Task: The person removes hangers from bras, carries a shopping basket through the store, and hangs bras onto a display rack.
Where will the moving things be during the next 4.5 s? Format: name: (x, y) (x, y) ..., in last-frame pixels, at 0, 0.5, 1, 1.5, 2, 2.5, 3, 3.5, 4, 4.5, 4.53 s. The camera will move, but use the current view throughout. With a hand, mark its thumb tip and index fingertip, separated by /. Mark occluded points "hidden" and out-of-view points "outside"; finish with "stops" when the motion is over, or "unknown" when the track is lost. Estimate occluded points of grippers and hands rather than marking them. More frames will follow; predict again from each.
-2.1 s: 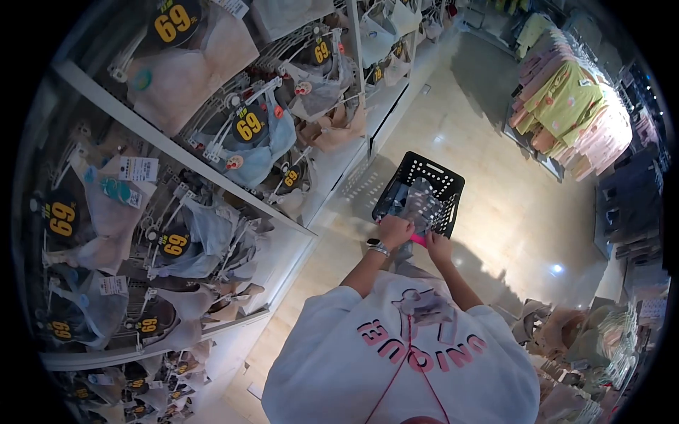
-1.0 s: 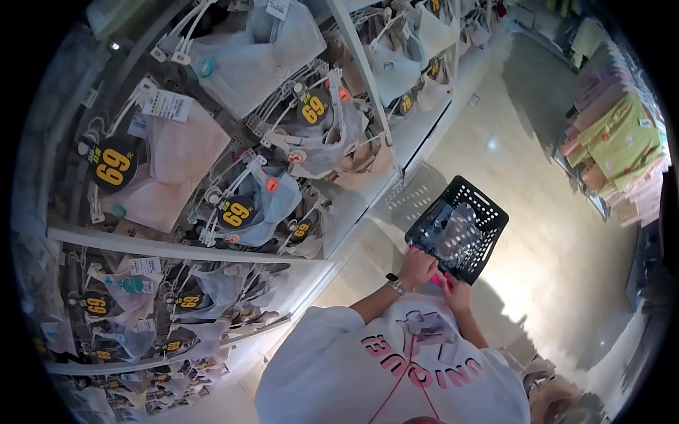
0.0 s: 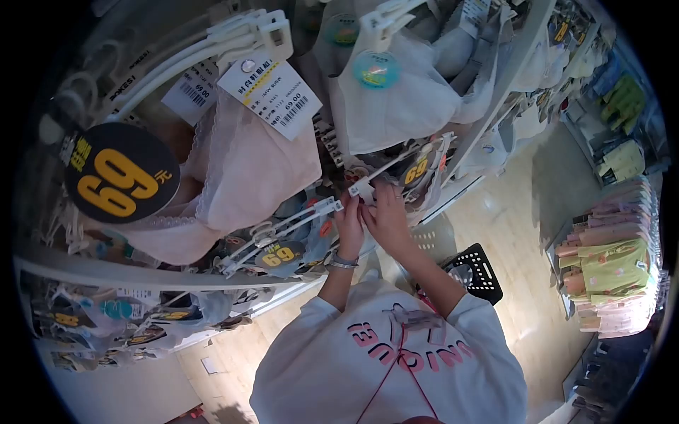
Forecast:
black shopping basket with pink handle: (469, 278) (469, 278) (469, 278) (469, 278) (469, 278) (469, 278) (469, 278) (470, 298) (473, 303) (487, 284) (489, 282)
left hand: (353, 197)/(355, 186) (372, 207)/(379, 196) (375, 207)/(380, 193) (379, 209)/(383, 201) (375, 215)/(382, 213) (366, 209)/(372, 199) (378, 250)/(372, 239) (423, 242)/(422, 229) (462, 329)/(454, 327) (492, 312)/(479, 313) (493, 310)/(480, 311)
right hand: (368, 206)/(376, 182) (379, 213)/(383, 191) (389, 214)/(390, 202) (388, 209)/(390, 204) (386, 207)/(396, 193) (383, 215)/(395, 194) (426, 258)/(442, 237) (463, 341)/(464, 341) (470, 345)/(463, 350) (500, 322)/(494, 327) (502, 321)/(496, 326)

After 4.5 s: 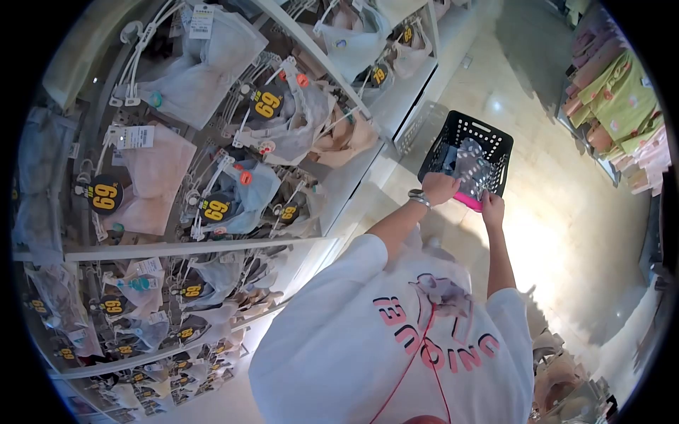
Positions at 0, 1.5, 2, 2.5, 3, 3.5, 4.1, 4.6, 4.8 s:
black shopping basket with pink handle: (467, 161) (514, 104) (533, 94) (537, 74) (522, 44) (516, 28) (521, 24) stops
left hand: (459, 182)/(448, 190) (487, 80)/(481, 85) (510, 72)/(504, 76) (526, 67)/(524, 72) (526, 42)/(523, 45) (521, 20)/(518, 22) (526, 15)/(524, 18) (518, 4)/(513, 1) outside
right hand: (484, 192)/(483, 201) (505, 105)/(501, 115) (530, 91)/(527, 98) (550, 79)/(548, 84) (546, 60)/(543, 64) (542, 42)/(541, 47) (544, 35)/(543, 39) (545, 27)/(545, 31) (545, 25)/(545, 28)

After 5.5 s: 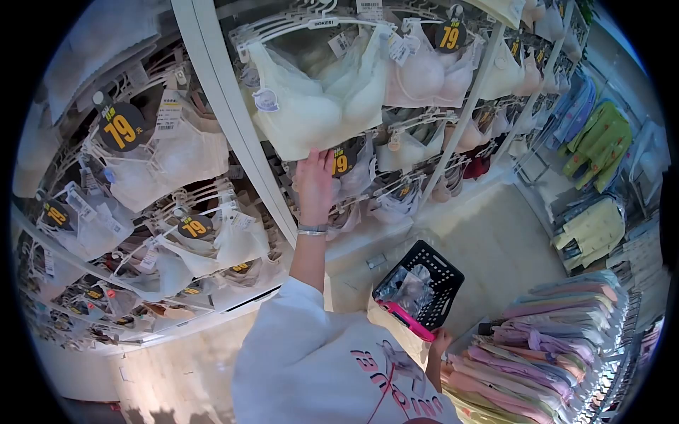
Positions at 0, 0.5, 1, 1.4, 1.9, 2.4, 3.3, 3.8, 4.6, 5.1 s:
black shopping basket with pink handle: (418, 288) (416, 287) (421, 285) (419, 287) (418, 286) (418, 280) (421, 277) (421, 276) (430, 277) (438, 270)
left hand: (314, 152)/(312, 139) (310, 132)/(309, 121) (352, 199)/(360, 197) (392, 217)/(409, 213) (191, 159)/(217, 107) (188, 207)/(191, 166) (212, 202)/(217, 172) (234, 202)/(245, 175) (415, 320)/(407, 320) (422, 312)/(415, 311)

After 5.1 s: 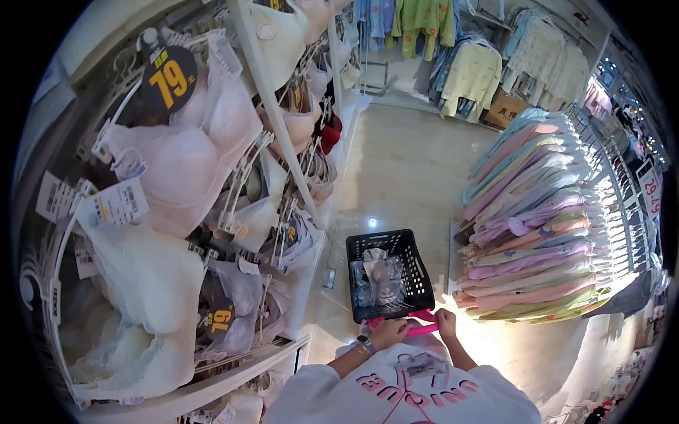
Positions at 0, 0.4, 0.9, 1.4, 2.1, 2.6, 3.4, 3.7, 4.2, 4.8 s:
black shopping basket with pink handle: (387, 276) (393, 247) (407, 203) (401, 174) (384, 132) (400, 114) (403, 93) (398, 82) (389, 72) (396, 66)
left hand: (411, 327)/(404, 328) (404, 289)/(397, 291) (387, 229)/(384, 233) (382, 193)/(379, 196) (380, 140)/(377, 145) (381, 117)/(380, 120) (384, 100)/(382, 103) (386, 88)/(385, 91) (386, 76)/(384, 79) (386, 69)/(383, 71)
right hand: (439, 312)/(435, 319) (432, 280)/(428, 286) (419, 228)/(416, 236) (412, 197)/(411, 206) (410, 152)/(407, 160) (406, 134)/(404, 139) (410, 104)/(408, 108) (411, 93)/(410, 98) (410, 83)/(409, 89) (407, 79)/(405, 83)

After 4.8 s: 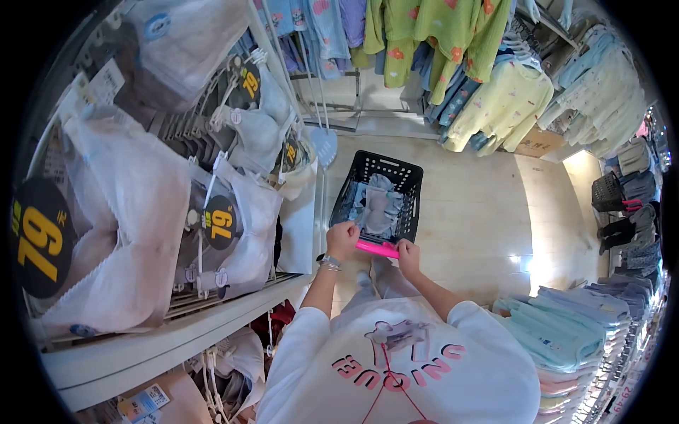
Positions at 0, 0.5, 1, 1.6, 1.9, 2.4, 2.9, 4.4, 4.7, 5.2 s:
black shopping basket with pink handle: (379, 201) (399, 179) (417, 169) (411, 154) (408, 145) (412, 132) (410, 131) (416, 148) (420, 157) (427, 157)
left hand: (357, 227)/(352, 232) (362, 201)/(358, 202) (370, 189)/(360, 192) (380, 170)/(374, 169) (385, 160)/(381, 159) (398, 145)/(395, 143) (398, 145)/(396, 144) (392, 141)/(391, 144) (384, 154)/(382, 155) (384, 166)/(384, 169)
right hand: (401, 242)/(397, 250) (397, 222)/(392, 227) (389, 199)/(389, 187) (353, 173)/(354, 157) (358, 162)/(358, 143) (363, 136)/(364, 121) (365, 141)/(365, 125) (391, 182)/(392, 176) (390, 191)/(390, 187) (398, 194)/(402, 196)

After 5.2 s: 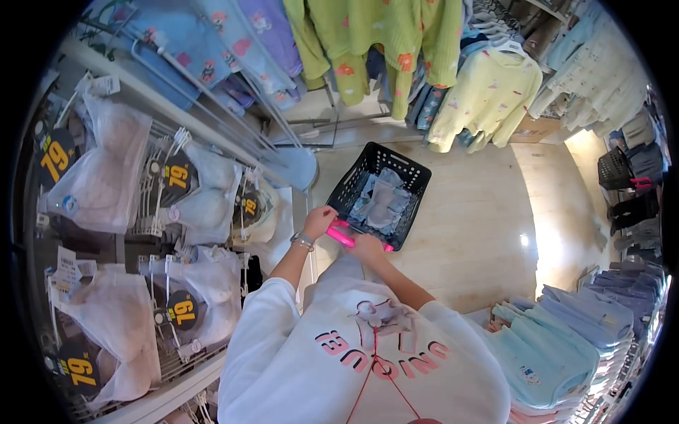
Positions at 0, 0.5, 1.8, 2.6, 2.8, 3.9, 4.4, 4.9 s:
black shopping basket with pink handle: (380, 196) (386, 194) (422, 197) (433, 254) (431, 260) (413, 328) (408, 357) (415, 390)
left hand: (334, 213)/(335, 215) (332, 191)/(332, 192) (413, 116)/(415, 120) (472, 205)/(470, 210) (472, 224)/(468, 229) (461, 295)/(465, 299) (454, 324)/(458, 329) (449, 365)/(447, 365)
right hand: (346, 246)/(354, 244) (329, 230)/(337, 232) (374, 130)/(375, 134) (431, 191)/(431, 197) (438, 207)/(435, 213) (431, 285)/(427, 291) (427, 326)/(422, 331) (425, 368)/(419, 372)

